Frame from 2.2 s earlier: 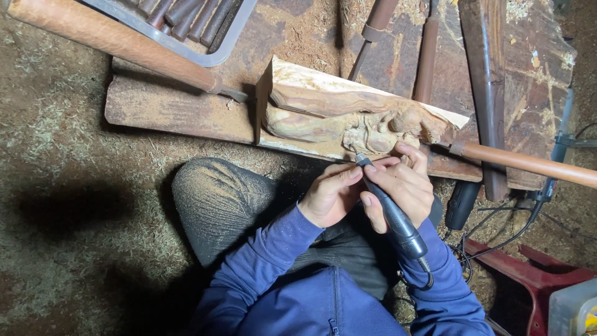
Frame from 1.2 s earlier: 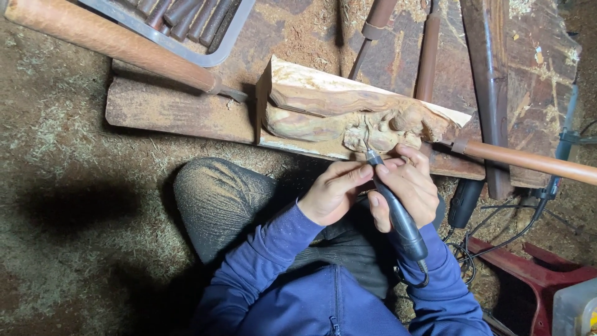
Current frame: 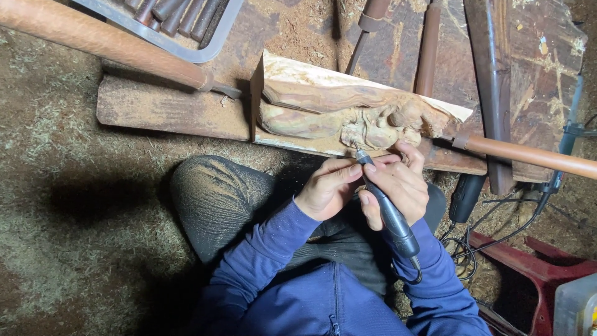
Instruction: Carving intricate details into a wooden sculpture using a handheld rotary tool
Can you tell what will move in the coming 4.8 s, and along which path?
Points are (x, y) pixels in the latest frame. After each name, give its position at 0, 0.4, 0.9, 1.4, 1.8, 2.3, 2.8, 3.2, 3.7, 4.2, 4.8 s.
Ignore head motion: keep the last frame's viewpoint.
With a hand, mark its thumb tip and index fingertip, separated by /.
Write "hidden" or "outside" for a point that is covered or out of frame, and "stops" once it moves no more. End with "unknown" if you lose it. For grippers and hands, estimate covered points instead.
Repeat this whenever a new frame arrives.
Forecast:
right hand: (362, 195)/(364, 169) (363, 195)/(364, 169) (363, 195)/(364, 170) (371, 202)/(373, 174) (360, 197)/(361, 173) (361, 197)/(361, 173) (360, 199)/(362, 170) (361, 203)/(366, 175) (359, 197)/(362, 171) (363, 197)/(367, 171) (358, 199)/(362, 172)

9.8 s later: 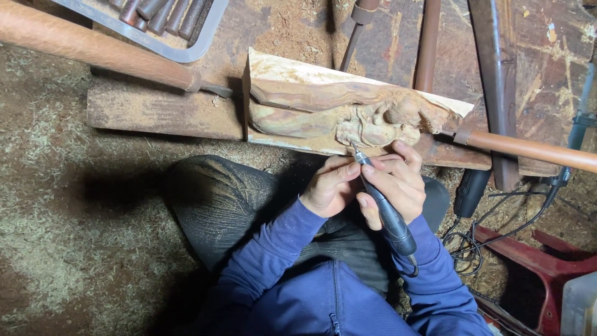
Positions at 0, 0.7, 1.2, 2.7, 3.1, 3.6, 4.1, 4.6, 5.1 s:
black handheld rotary tool: (386, 207) (389, 207) (387, 207) (387, 208) (388, 209) (388, 209) (387, 219) (384, 219) (373, 204)
left hand: (363, 163)/(370, 173) (365, 167)/(377, 169) (366, 165)/(377, 174) (363, 172)/(382, 165) (362, 172)/(382, 169) (362, 172)/(382, 168) (367, 173)/(379, 180) (367, 167)/(374, 176) (356, 151)/(361, 170)
right hand: (359, 198)/(362, 169) (362, 199)/(365, 169) (360, 199)/(363, 170) (362, 200)/(366, 170) (363, 201)/(366, 171) (363, 200)/(366, 171) (359, 212)/(362, 180) (355, 223)/(379, 182) (347, 194)/(356, 167)

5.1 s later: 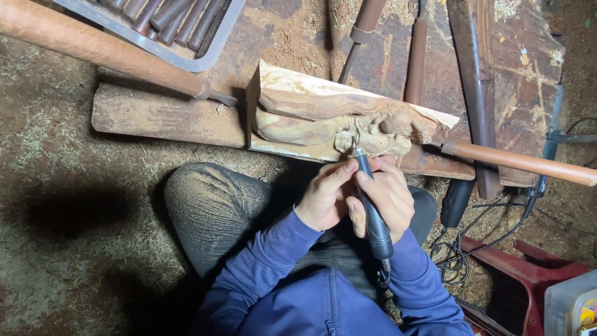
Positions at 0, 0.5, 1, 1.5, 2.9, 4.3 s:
black handheld rotary tool: (371, 207) (370, 206) (378, 239) (366, 211) (416, 237) (382, 212)
left hand: (354, 158)/(360, 175) (355, 159)/(365, 173) (364, 187)/(380, 192) (369, 170)/(377, 186) (367, 271)/(370, 273) (368, 176)/(381, 178)
right hand: (347, 198)/(355, 173) (347, 199)/(355, 174) (356, 239)/(370, 206) (343, 203)/(358, 177) (395, 234)/(421, 214) (357, 211)/(370, 182)

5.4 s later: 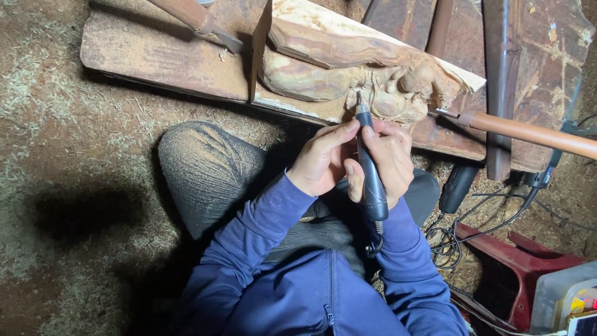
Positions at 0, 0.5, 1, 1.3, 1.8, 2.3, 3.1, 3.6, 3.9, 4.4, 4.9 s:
black handheld rotary tool: (370, 166) (387, 194) (374, 175) (374, 174) (374, 177) (373, 175) (375, 180) (386, 176) (384, 173) (382, 194) (378, 180)
left hand: (352, 126)/(365, 130) (378, 152)/(391, 160) (367, 129)/(379, 144) (367, 129)/(376, 145) (362, 135)/(371, 146) (363, 132)/(371, 144) (365, 138)/(368, 148) (373, 134)/(385, 142) (370, 129)/(384, 139) (363, 149)/(372, 160) (365, 140)/(374, 152)
right hand: (343, 160)/(363, 128) (365, 195)/(382, 161) (348, 170)/(368, 142) (348, 170)/(366, 142) (348, 174)/(363, 145) (347, 173)/(363, 144) (350, 178)/(363, 150) (360, 176)/(373, 143) (358, 173)/(372, 140) (355, 193)/(362, 160) (351, 180)/(365, 150)

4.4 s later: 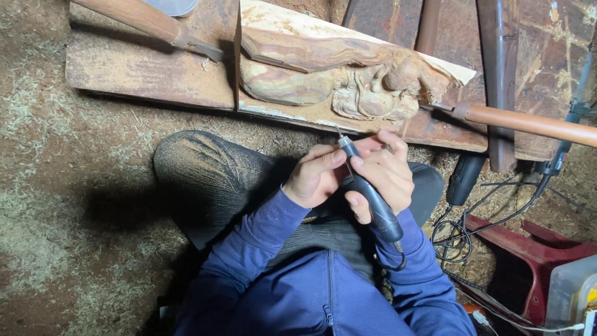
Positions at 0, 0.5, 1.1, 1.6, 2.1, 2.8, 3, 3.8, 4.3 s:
black handheld rotary tool: (371, 193) (369, 179) (373, 184) (373, 184) (367, 177) (370, 180) (373, 182) stops
left hand: (350, 148)/(360, 158) (354, 138)/(363, 149) (362, 143)/(369, 156) (359, 140)/(364, 154) (355, 133)/(365, 147) (361, 137)/(368, 151) (365, 137)/(370, 155) (363, 144)/(366, 162) (361, 143)/(362, 163)
right hand: (345, 193)/(351, 158) (341, 179)/(355, 148) (349, 183)/(362, 153) (346, 182)/(358, 152) (339, 175)/(354, 146) (342, 176)/(357, 148) (346, 178)/(360, 150) stops

